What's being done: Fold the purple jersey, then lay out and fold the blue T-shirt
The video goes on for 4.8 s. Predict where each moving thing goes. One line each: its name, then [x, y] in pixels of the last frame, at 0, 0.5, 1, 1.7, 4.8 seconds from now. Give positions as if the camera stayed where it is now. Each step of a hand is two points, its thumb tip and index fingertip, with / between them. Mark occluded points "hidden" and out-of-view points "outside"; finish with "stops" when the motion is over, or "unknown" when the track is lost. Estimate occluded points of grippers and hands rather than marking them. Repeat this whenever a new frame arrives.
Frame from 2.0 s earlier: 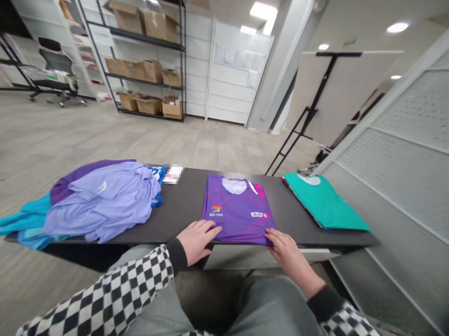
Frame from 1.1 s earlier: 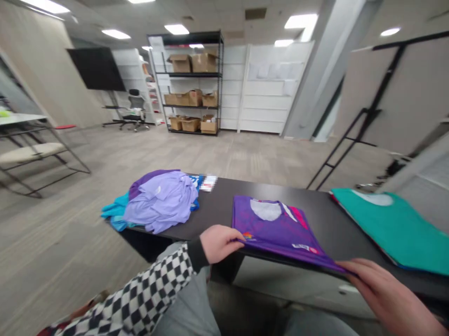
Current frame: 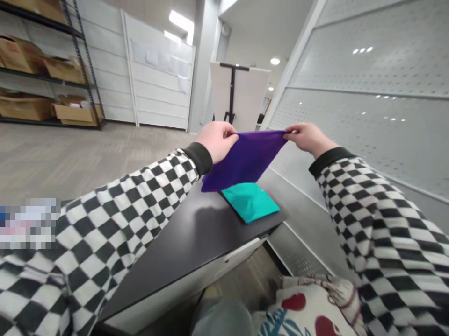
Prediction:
purple jersey: [244, 159] [244, 191] [246, 195] outside outside
left hand: [238, 138]/[234, 141] [244, 214]/[243, 216] [248, 227]/[247, 225] [14, 285]/[41, 265] outside
right hand: [282, 135]/[284, 134] [277, 204]/[273, 203] [281, 213]/[276, 205] [155, 228]/[154, 221] [143, 234]/[145, 233]

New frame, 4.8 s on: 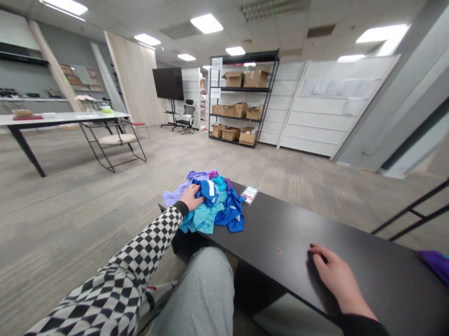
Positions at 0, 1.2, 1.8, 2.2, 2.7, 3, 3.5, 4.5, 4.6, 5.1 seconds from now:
blue T-shirt with lettering: [209, 191] [211, 181] [223, 170] [286, 241] [292, 247] [280, 231] [284, 234] [298, 239] [298, 241] [298, 261]
left hand: [204, 197]/[205, 189] [205, 186]/[204, 186] [220, 159]/[221, 162] [273, 210]/[269, 217] [276, 235]/[278, 232] [253, 197]/[254, 201] [253, 206]/[256, 199] [268, 217]/[273, 203] [273, 225]/[282, 217] [284, 257]/[280, 252]
right hand: [314, 253]/[309, 252] [314, 252]/[308, 251] [314, 253]/[307, 251] [319, 250]/[312, 245] [308, 249]/[306, 236] [317, 256]/[315, 258] [305, 255]/[304, 243] [303, 255]/[300, 248] [303, 259]/[301, 252] [319, 265]/[314, 255]

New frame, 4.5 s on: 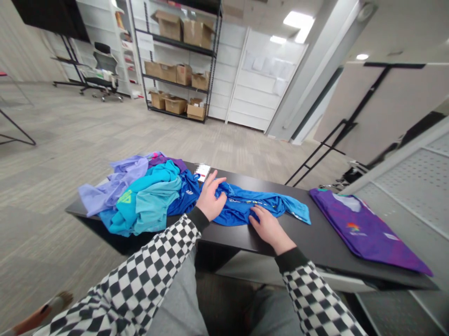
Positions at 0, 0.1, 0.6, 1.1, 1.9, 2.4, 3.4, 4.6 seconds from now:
blue T-shirt with lettering: [247, 204] [247, 206] [247, 222] [247, 211] [249, 207] [252, 210] [253, 228] [251, 227]
left hand: [222, 192]/[226, 178] [227, 199]/[234, 189] [237, 223]/[234, 220] [215, 201]/[223, 197] [230, 212]/[224, 213] [226, 202]/[228, 199] [239, 195]/[234, 189] [275, 170]/[270, 119]
right hand: [250, 216]/[248, 210] [251, 219]/[249, 214] [261, 219]/[258, 213] [285, 222]/[288, 223] [268, 199]/[270, 202] [294, 206]/[291, 203] [274, 202]/[277, 198] [283, 204]/[286, 200]

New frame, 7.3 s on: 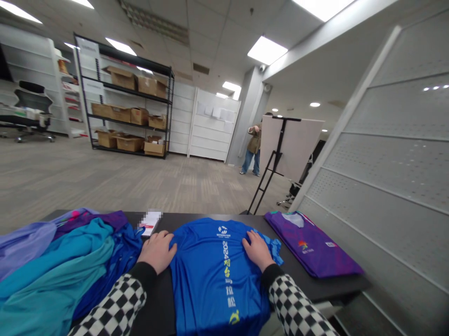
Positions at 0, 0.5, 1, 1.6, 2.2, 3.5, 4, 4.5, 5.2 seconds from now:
left hand: [173, 241]/[174, 236] [166, 236]/[166, 238] [156, 233]/[161, 226] [180, 250]/[180, 247] [188, 250]/[179, 234] [194, 257]/[193, 242] [197, 262]/[198, 254] [198, 260]/[198, 245] [195, 275]/[199, 255]
right hand: [245, 238]/[248, 231] [246, 239]/[248, 231] [244, 238]/[248, 231] [244, 238]/[249, 231] [243, 236]/[247, 229] [280, 266]/[276, 259] [264, 261]/[260, 255] [255, 256]/[251, 244] [279, 271]/[276, 271]

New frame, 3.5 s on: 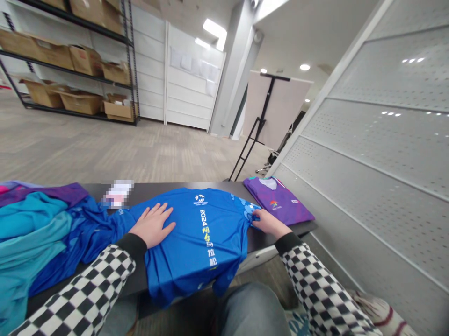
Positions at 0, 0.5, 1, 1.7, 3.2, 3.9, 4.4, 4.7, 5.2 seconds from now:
blue T-shirt with lettering: [198, 237] [197, 237] [200, 229] [197, 229] [205, 229] [209, 229] [207, 228] [198, 231] [198, 231]
left hand: [173, 222]/[172, 209] [176, 226]/[177, 219] [177, 225]/[178, 211] [175, 237]/[178, 220] [166, 219]/[168, 213] [147, 214]/[148, 206] [163, 212]/[157, 198] [164, 208]/[157, 195] [164, 208]/[158, 196]
right hand: [253, 222]/[251, 216] [239, 219]/[237, 215] [232, 216]/[229, 206] [252, 226]/[249, 226] [248, 212]/[246, 208] [249, 213]/[248, 211] [249, 213]/[248, 211] [249, 213]/[246, 207] [250, 213]/[247, 208]

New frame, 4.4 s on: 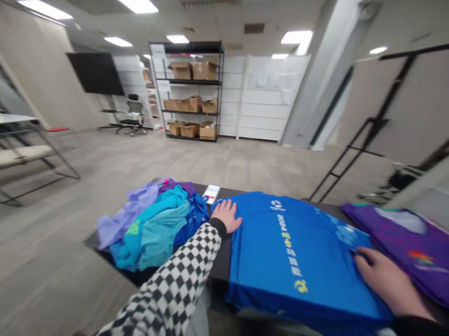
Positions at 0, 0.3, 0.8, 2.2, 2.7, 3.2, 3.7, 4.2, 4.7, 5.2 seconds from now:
blue T-shirt with lettering: [284, 252] [272, 251] stops
dark blue shirt: [194, 216] [194, 216] [194, 216] [194, 216] [194, 216] [194, 216] [194, 216] [193, 214] [191, 216] [190, 206]
left hand: [241, 218]/[235, 204] [241, 215]/[235, 201] [241, 215]/[236, 203] [246, 225]/[235, 207] [276, 256]/[275, 235] [285, 265]/[279, 240] [231, 216]/[232, 212] [187, 222]/[189, 224] [196, 220]/[197, 218] [186, 240]/[197, 227]
right hand: [356, 256]/[352, 252] [356, 256]/[348, 245] [359, 258]/[350, 246] [305, 228]/[310, 217] [280, 200]/[276, 199] [257, 192]/[254, 190] [264, 205]/[261, 203] [288, 245]/[280, 243] [281, 251]/[274, 251] [284, 255]/[276, 255]

